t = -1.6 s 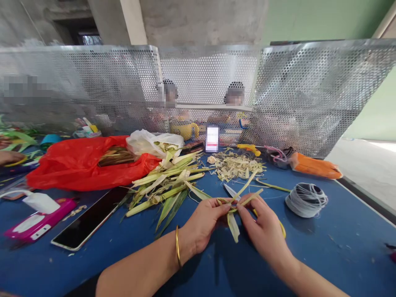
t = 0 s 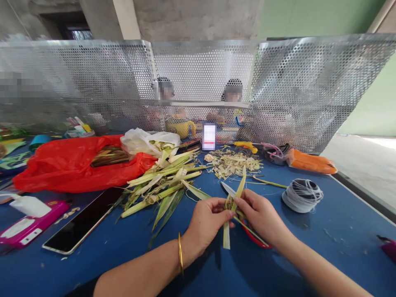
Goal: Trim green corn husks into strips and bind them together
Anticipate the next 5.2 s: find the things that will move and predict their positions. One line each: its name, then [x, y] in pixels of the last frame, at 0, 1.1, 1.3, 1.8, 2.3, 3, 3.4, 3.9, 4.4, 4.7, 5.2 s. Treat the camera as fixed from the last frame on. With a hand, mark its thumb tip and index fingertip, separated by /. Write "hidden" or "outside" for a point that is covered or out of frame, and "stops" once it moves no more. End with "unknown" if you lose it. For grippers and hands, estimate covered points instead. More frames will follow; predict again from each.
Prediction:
woven green corn husk strips: [230, 206] [222, 202] [224, 204] [225, 204] [226, 209] [240, 237] [237, 231] [223, 209] [222, 212] [222, 210] [224, 205]
left hand: [239, 213]/[237, 207] [228, 203]/[218, 200] [228, 205]/[220, 202] [228, 206]/[220, 201] [228, 213]/[228, 207] [235, 243]/[239, 250] [246, 236]/[236, 245] [235, 212]/[228, 220] [233, 218]/[225, 221] [232, 214]/[225, 217] [232, 207]/[228, 209]
right hand: [235, 198]/[239, 207] [230, 205]/[235, 224] [233, 212]/[239, 230] [233, 217]/[240, 233] [232, 207]/[239, 220] [235, 196]/[242, 209] [236, 193]/[239, 201] [234, 202]/[231, 201] [239, 199]/[236, 207] [241, 195]/[236, 200] [225, 222]/[221, 226]

